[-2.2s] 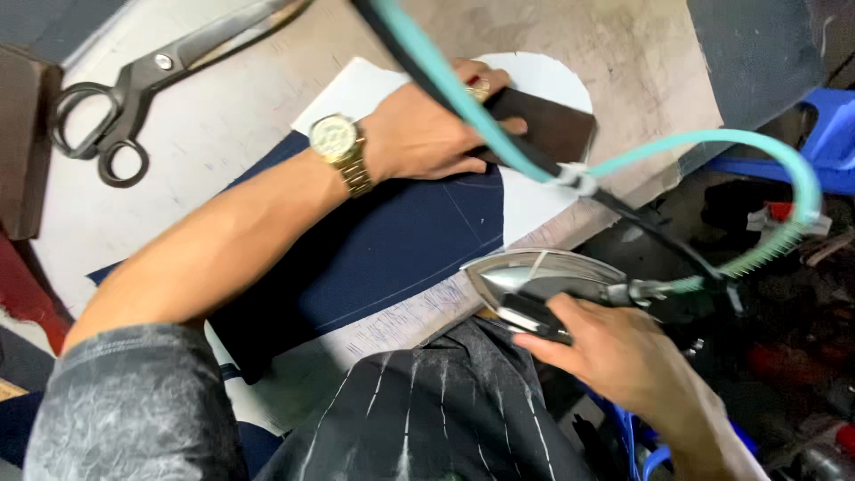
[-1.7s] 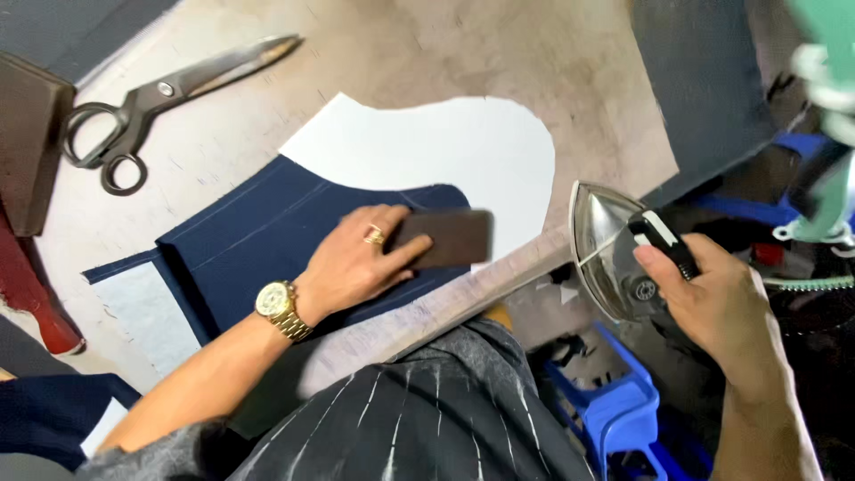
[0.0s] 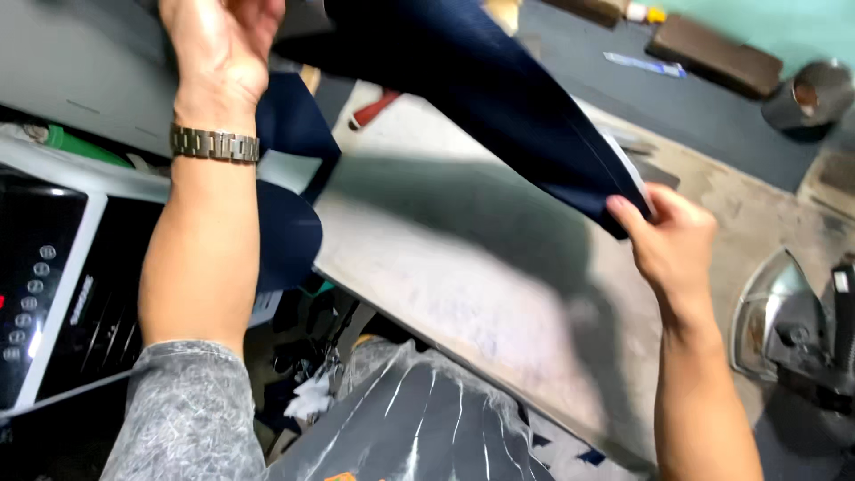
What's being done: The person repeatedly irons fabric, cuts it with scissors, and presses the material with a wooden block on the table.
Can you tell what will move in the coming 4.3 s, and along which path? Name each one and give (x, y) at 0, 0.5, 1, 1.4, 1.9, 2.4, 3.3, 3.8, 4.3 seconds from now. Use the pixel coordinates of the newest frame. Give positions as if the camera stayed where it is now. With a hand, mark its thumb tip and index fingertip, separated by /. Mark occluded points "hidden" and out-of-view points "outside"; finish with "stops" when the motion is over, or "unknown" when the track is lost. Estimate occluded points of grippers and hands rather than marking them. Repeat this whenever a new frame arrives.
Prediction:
steam iron with black handle: (795, 327) (795, 327) (795, 327) (795, 327) (795, 327) (795, 327) (795, 327) (801, 337) (751, 339)
dark brown wooden block: (655, 174) (655, 174) (655, 174) (655, 174) (655, 174) (655, 174) (655, 174) (634, 228) (322, 183)
navy fabric sleeve piece with white interfacing: (468, 73) (407, 76) stops
navy fabric sleeve piece with white interfacing: (287, 180) (287, 180) (277, 189) (395, 205) (568, 248) (518, 248) (495, 245) stops
left hand: outside (235, 60)/(233, 61) (250, 177)/(250, 159) (393, 187)/(402, 167) (410, 179)/(419, 170) (352, 211)/(361, 202) (438, 174)/(444, 162) (610, 247)/(632, 223) (341, 217)/(327, 189)
right hand: (612, 203)/(622, 209) (412, 109)/(415, 114) (301, 237)/(316, 235) (538, 318)/(544, 324) (763, 370)/(743, 341) (683, 388)/(685, 366) (742, 369)/(756, 372) (820, 382)/outside (773, 297)/(782, 327)

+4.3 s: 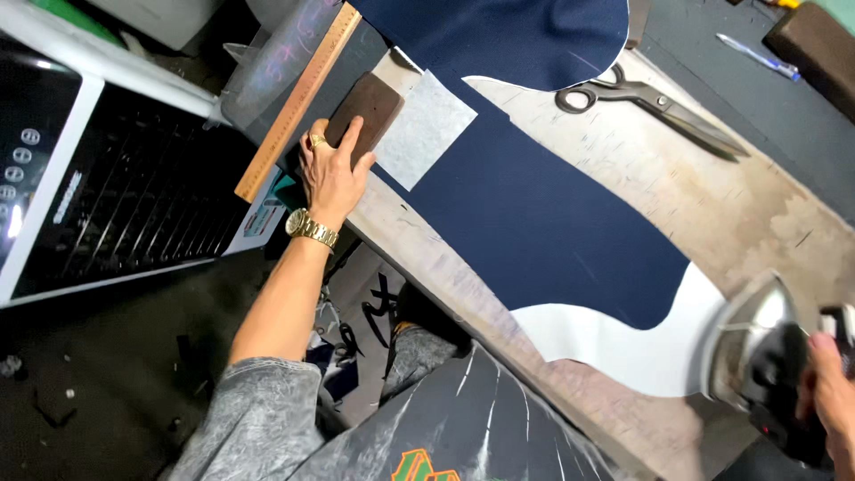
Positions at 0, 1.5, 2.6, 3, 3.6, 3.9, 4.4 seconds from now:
steam iron with black handle: (768, 367) (509, 241) (626, 322) (621, 348) (537, 299) (621, 290) (644, 237)
dark brown wooden block: (361, 118) (379, 132) (448, 192) stops
left hand: (375, 161)/(366, 126) (386, 172)/(373, 138) (450, 227)/(441, 202) (447, 225)/(438, 197) stops
right hand: (811, 334)/(810, 364) (483, 256)/(516, 256) (589, 323)/(623, 331) (603, 351)/(636, 375) (509, 303)/(542, 313) (608, 289)/(645, 299) (617, 240)/(653, 238)

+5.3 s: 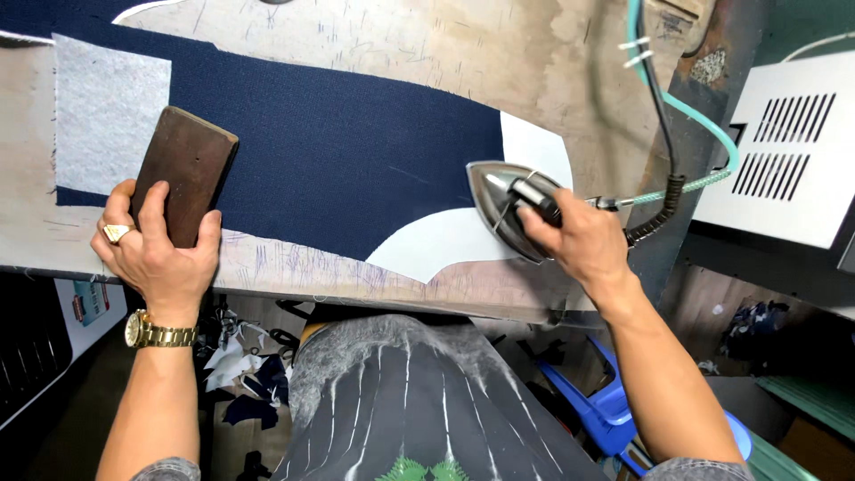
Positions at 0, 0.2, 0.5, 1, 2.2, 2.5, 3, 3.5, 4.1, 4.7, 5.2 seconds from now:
steam iron with black handle: (521, 207) (527, 177) (524, 162) (517, 145) (513, 131) (518, 134) (557, 149) stops
dark brown wooden block: (184, 174) (185, 176) (187, 177) (189, 182) (195, 179) (259, 183) (106, 177) (81, 146) outside stops
navy fabric sleeve piece with white interfacing: (53, 13) (53, 13) (53, 13) (53, 13) (53, 13) (53, 13) (53, 13) (53, 13) (53, 13) outside outside
navy fabric sleeve piece with white interfacing: (321, 158) (321, 158) (321, 158) (321, 158) (321, 158) (321, 158) (321, 158) (347, 160) (406, 186) (416, 195) (416, 195)
left hand: (212, 210)/(163, 186) (212, 209)/(164, 188) (216, 209)/(170, 189) (223, 211)/(184, 191) (227, 212)/(184, 185) (282, 223)/(247, 194) (69, 139)/(35, 114) (102, 182)/(41, 107) outside outside outside
right hand: (524, 214)/(549, 203) (533, 177)/(568, 181) (533, 167)/(579, 164) (538, 147)/(588, 144) (537, 136)/(585, 128) (534, 142)/(579, 129) (459, 31)/(463, 35) (108, 41)/(126, 33) (386, 252)/(359, 220) (239, 1)/outside outside

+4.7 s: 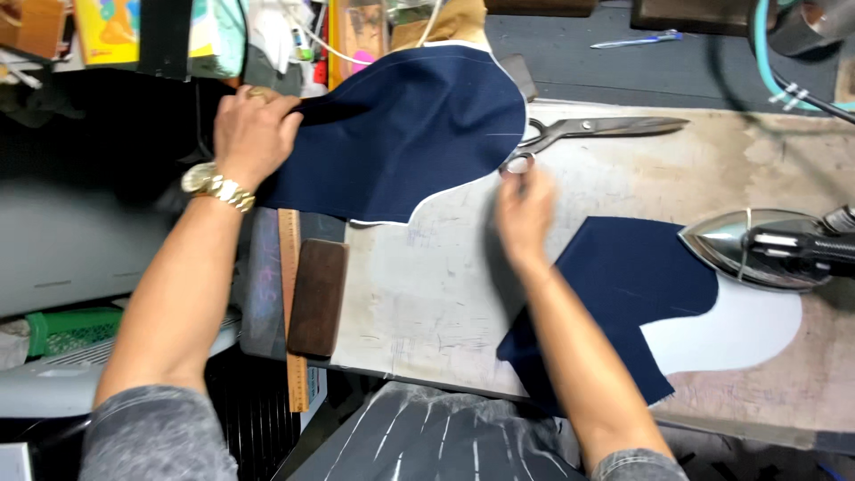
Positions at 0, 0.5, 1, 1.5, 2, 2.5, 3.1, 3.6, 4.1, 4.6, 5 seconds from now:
large metal tailor's scissors: (581, 127) (579, 132) (587, 135) (587, 135) (587, 135) (580, 173) (541, 275) (477, 370) (470, 354) (471, 359) (470, 345)
navy fabric sleeve piece with white interfacing: (387, 140) (380, 143) (418, 150) (441, 299) (420, 277) (408, 279) stops
left hand: (300, 115)/(301, 106) (326, 211)/(322, 204) (324, 227)/(319, 230) (360, 274)/(354, 267) (351, 190)/(341, 195) (448, 338)/(454, 325) (484, 351)/(464, 349) (464, 343)/(456, 345) (466, 340)/(457, 342) (468, 341)/(457, 343) (459, 339)/(454, 340)
right hand: (508, 181)/(519, 177) (540, 158)/(583, 142) (459, 240)/(446, 257) (490, 265)/(515, 243) (511, 225)/(514, 210) (575, 212)/(589, 215) (534, 301)/(532, 335) (470, 426)/(471, 437) (455, 409)/(457, 414) (455, 411)/(458, 413) (454, 400)/(457, 401)

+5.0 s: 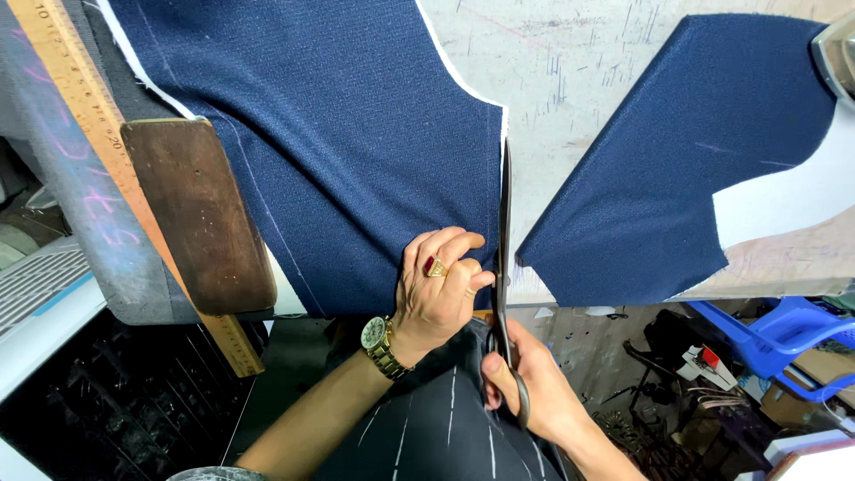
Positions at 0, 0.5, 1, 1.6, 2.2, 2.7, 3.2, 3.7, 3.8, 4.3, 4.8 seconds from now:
steam iron with black handle: (838, 60) (838, 60) (838, 60) (838, 60) (838, 60) (838, 60) (838, 60) outside outside outside (825, 114)
large metal tailor's scissors: (502, 278) (497, 256) (587, 278) (663, 231) (656, 261) (646, 219) (660, 264) (603, 315) (617, 326) (656, 364) (660, 359)
navy fabric sleeve piece with white interfacing: (367, 167) (367, 167) (367, 167) (368, 176) (393, 188) (384, 192) stops
left hand: (486, 275)/(473, 270) (481, 266)/(470, 272) (528, 188)/(510, 161) (410, 339)/(395, 328) (482, 274)/(464, 262) (471, 235)/(461, 214) (706, 280)/(695, 247) (612, 309)/(600, 293) (619, 321)/(608, 304) (661, 357)/(645, 334) (660, 353)/(644, 334)
right hand: (485, 357)/(474, 335) (471, 330)/(466, 311) (579, 362)/(531, 316) (653, 300)/(658, 291) (703, 316)/(713, 315) (700, 274)/(686, 262) (711, 361)/(692, 289) outside outside outside outside

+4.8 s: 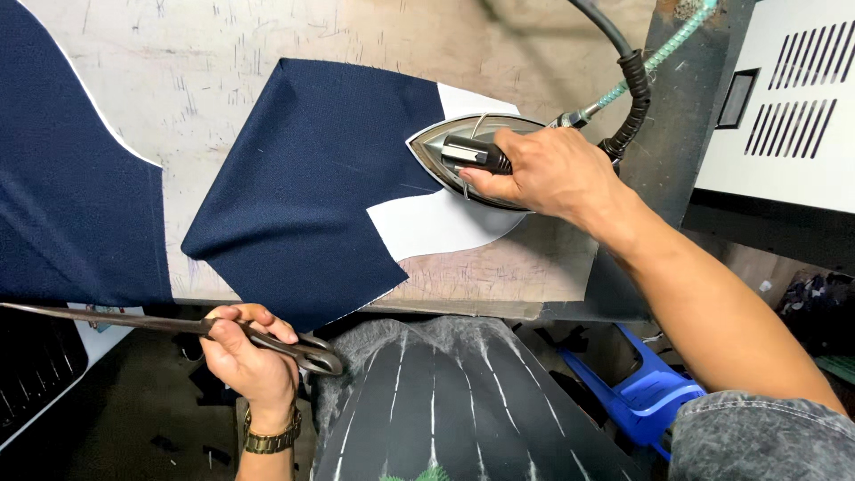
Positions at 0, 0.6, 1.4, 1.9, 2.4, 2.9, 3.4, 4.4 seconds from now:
steam iron with black handle: (478, 160) (500, 172) (491, 175) stops
large metal tailor's scissors: (198, 326) (189, 329) (282, 242) (270, 217) (273, 219) (267, 218) (275, 223) (224, 241)
left hand: (215, 325)/(237, 316) (212, 328)/(232, 320) (102, 216)/(85, 204) (90, 209)/(86, 201) (88, 210)/(86, 201) (84, 210)/(86, 201) (84, 209)/(85, 201) (62, 215)/(72, 201)
right hand: (469, 178)/(525, 164) (487, 191)/(502, 152) (293, 293)/(316, 297) (271, 263)/(303, 261) (274, 264)/(303, 265) (269, 263)/(298, 266) (278, 275)/(304, 275) (214, 298)/(242, 300)

